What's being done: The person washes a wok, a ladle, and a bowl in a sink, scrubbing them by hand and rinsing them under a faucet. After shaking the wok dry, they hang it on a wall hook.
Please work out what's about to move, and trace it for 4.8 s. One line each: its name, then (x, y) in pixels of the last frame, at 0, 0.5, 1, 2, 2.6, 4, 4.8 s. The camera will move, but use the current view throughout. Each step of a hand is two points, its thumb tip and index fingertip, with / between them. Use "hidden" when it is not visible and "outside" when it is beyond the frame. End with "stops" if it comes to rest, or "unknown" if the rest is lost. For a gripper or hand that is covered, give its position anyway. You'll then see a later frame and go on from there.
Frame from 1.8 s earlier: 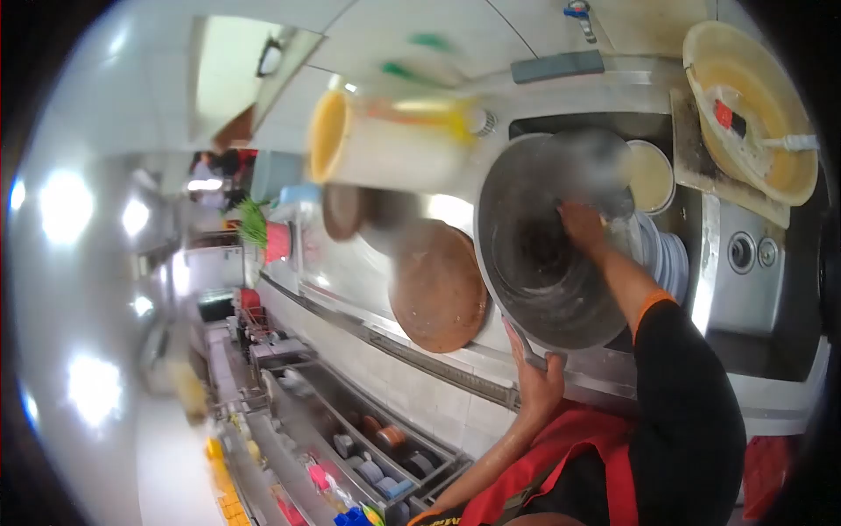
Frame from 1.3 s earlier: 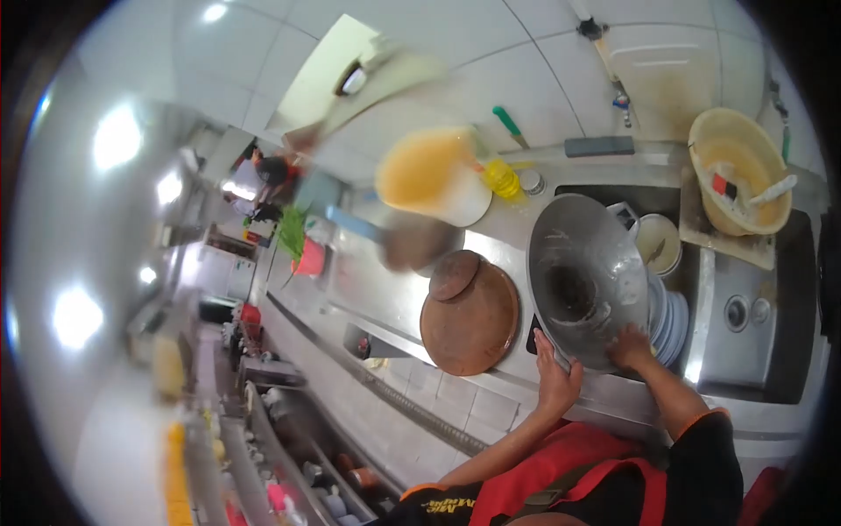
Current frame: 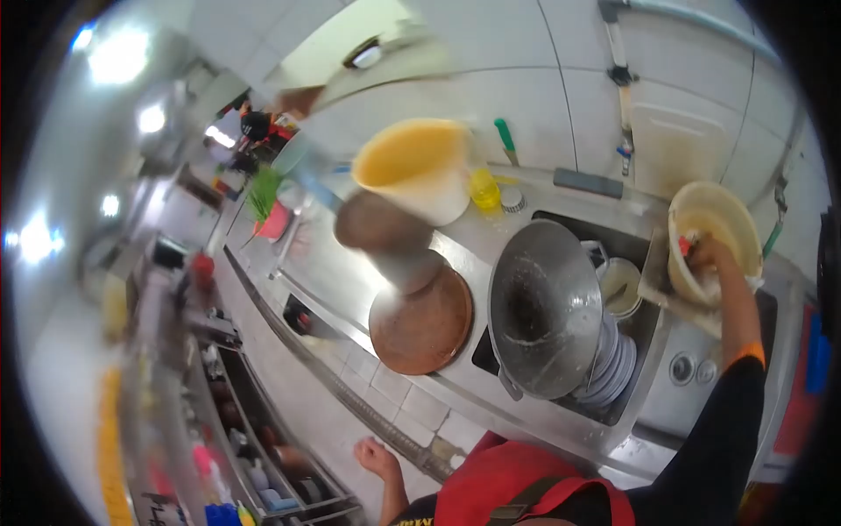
large metal wok: (544, 309) (544, 309) (544, 309) (541, 298) (538, 299) (540, 295) (534, 290)
yellow-green sponge: hidden (676, 226) (669, 237) (581, 313) (586, 258) hidden (542, 253)
left hand: (370, 437)/(377, 442) (397, 399)/(406, 409) (461, 362)/(447, 338) (507, 358)/(520, 331) (505, 359)/(518, 335) (506, 365)/(516, 340) (506, 353)/(512, 342)
right hand: (698, 261)/(700, 249) (677, 244)/(678, 210) (669, 246)/(669, 224) (570, 320)/(580, 299) (568, 272)/(569, 258) (525, 364)/(527, 348) (536, 251)/(549, 237)

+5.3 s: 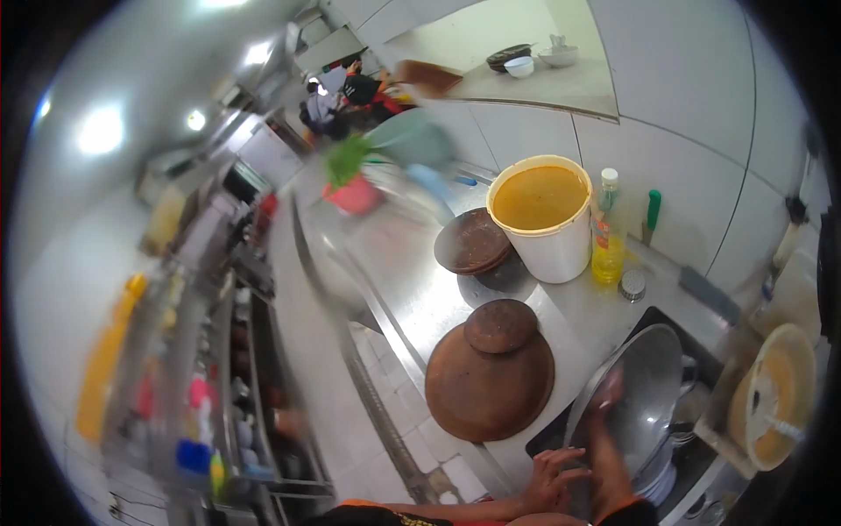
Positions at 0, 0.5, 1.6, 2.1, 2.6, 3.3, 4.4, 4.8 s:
large metal wok: (627, 405) (630, 410) (630, 425) stops
metal spatula ladle: hidden hidden hidden hidden (654, 458) (678, 482) (638, 498) (652, 487)
yellow-green sponge: (604, 392) (564, 425) (572, 463) (616, 462) (657, 458) (696, 391) (654, 464) (649, 475)
left hand: (569, 476)/(586, 465) (568, 484)/(587, 471) (574, 472)/(577, 458) (526, 522)/(531, 514) (611, 516)/(626, 499) (679, 493)/(673, 486) (657, 478)/(638, 499) (661, 493)/(643, 492)
right hand: (606, 371)/(617, 355) (577, 426)/(583, 413) (593, 471)/(593, 464) (687, 414)/(697, 410) (672, 458)/(683, 450) (717, 403)/(715, 403) (695, 456)/(685, 444) (696, 462)/(683, 460)

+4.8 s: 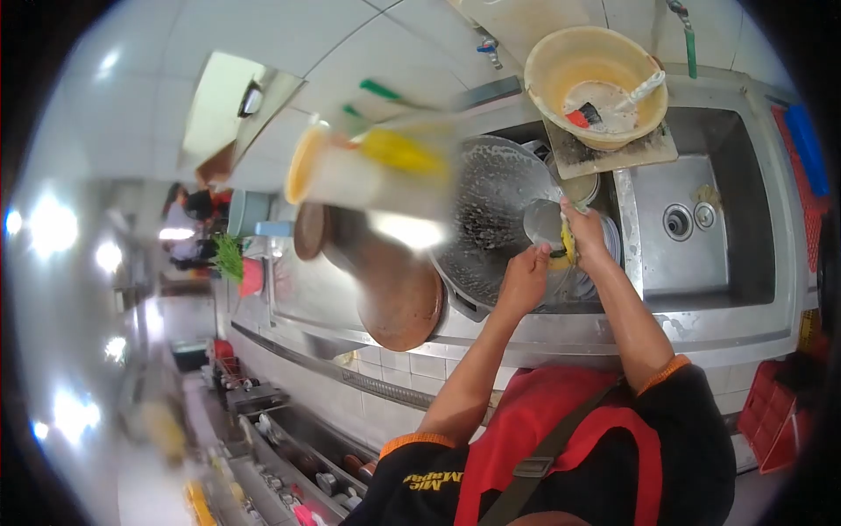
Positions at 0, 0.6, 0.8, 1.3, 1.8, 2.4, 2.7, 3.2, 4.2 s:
large metal wok: (493, 224) (493, 224) (493, 224) (493, 224) (500, 223) (476, 238) (474, 239) (744, 179) (721, 212)
metal spatula ladle: (539, 243) (524, 252) (511, 243) (511, 232) (543, 220) (509, 254) hidden hidden hidden
yellow-green sponge: (566, 241) (544, 208) (554, 170) (593, 89) stops
left hand: (545, 240)/(543, 254) (535, 266)/(535, 277) (523, 248)/(521, 265) (517, 234)/(513, 229) (472, 278)/(455, 272) (422, 259)/(437, 284) (442, 410)/(438, 403) unknown
right hand: (563, 193)/(558, 203) (538, 196)/(540, 201) (559, 139)/(560, 137) (634, 71)/(637, 55) (534, 265)/(541, 246) (541, 284)/(535, 276) (514, 329)/(501, 309) (670, 296)/(668, 264) (723, 270)/(720, 268)

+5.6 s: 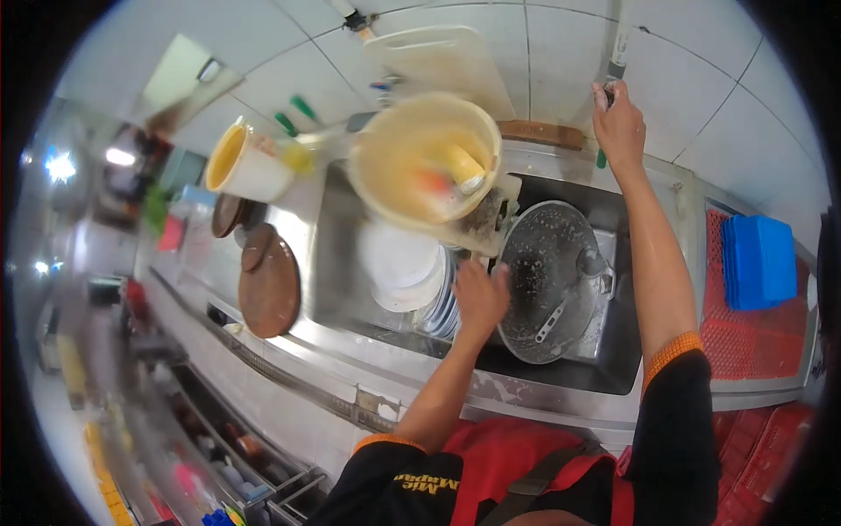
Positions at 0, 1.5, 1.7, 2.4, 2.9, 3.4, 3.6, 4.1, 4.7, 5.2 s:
metal spatula ladle: (569, 296) (569, 296) (569, 296) (545, 278) (608, 215) (612, 208) (608, 213) (602, 274) (593, 262) (590, 273)
left hand: (492, 263)/(471, 258) (573, 173)/(576, 165) (598, 162)/(602, 144) (591, 159)/(602, 164) (596, 176)/(599, 173) (607, 158)/(607, 154) (597, 168)/(599, 167) (586, 256)/(587, 258) (590, 249)/(592, 262) (575, 276)/(569, 292)
right hand: (596, 87)/(611, 83) (588, 181)/(581, 180) (589, 182)/(582, 179) (561, 265)/(556, 263) (596, 191)/(589, 183) (593, 187)/(590, 182) (579, 179)/(577, 173) (578, 283)/(603, 272) (598, 165)/(595, 158) (587, 241)/(588, 236)

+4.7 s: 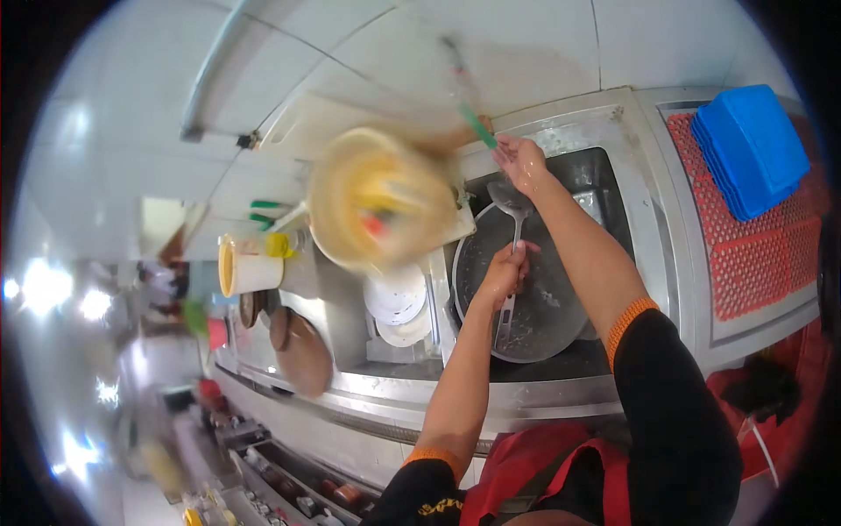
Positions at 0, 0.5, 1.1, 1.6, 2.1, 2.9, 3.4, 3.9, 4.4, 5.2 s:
large metal wok: (526, 283) (526, 278) (525, 276) (522, 277) (529, 279) (512, 287) (392, 349) (491, 338) (497, 306) (521, 261)
metal spatula ladle: (514, 256) (521, 264) (424, 401) (425, 411) (410, 444) (387, 473) (409, 475) (411, 460) (427, 497) (432, 493)
left hand: (523, 237)/(535, 247) (518, 271)/(518, 289) (426, 393)/(437, 401) (428, 410)/(439, 415) (413, 439)/(423, 444) (388, 469)/(398, 470) (411, 473)/(419, 473) (415, 455)/(421, 455) (429, 492)/(436, 491) (434, 489)/(441, 489)
right hand: (509, 142)/(504, 136) (550, 217)/(552, 210) (589, 225)/(590, 227) (527, 187)/(527, 187) (592, 221)/(597, 215) (535, 222)/(542, 212) (436, 293)/(440, 283) (538, 182)/(559, 165) (511, 206)/(533, 197) (501, 164)/(513, 161)

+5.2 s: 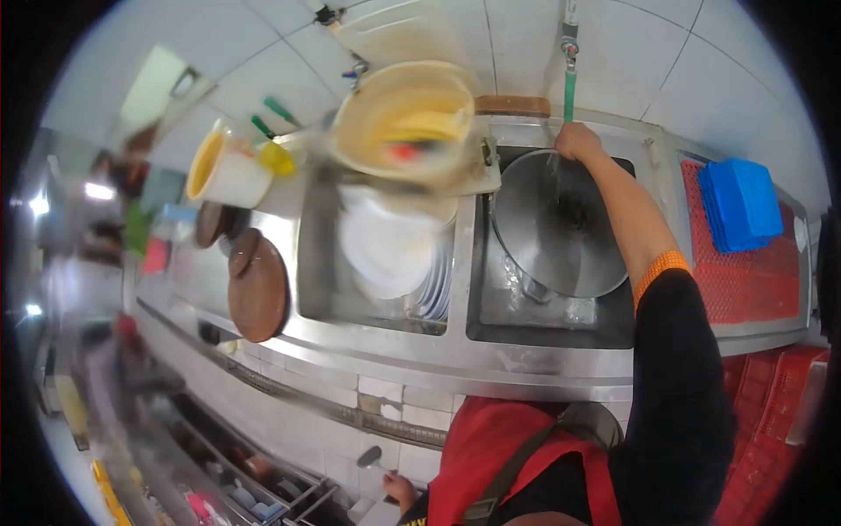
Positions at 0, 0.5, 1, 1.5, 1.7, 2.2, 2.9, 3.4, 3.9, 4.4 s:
large metal wok: (562, 224) (570, 244) (586, 247) (667, 277) (760, 301) (741, 502) outside hidden hidden hidden
metal spatula ladle: (386, 472) (390, 464) (336, 442) (335, 301) (486, 164) (559, 41) (555, 56) hidden hidden hidden
left hand: (390, 467)/(395, 468) (394, 459)/(398, 461) (339, 435)/(338, 431) (355, 301)/(357, 289) (517, 161)/(509, 147) (571, 41)/(559, 34) (566, 59)/(556, 48) unknown
right hand: (559, 140)/(567, 142) (605, 172)/(610, 178) (663, 189)/(666, 188) (741, 240)/(746, 233) unknown

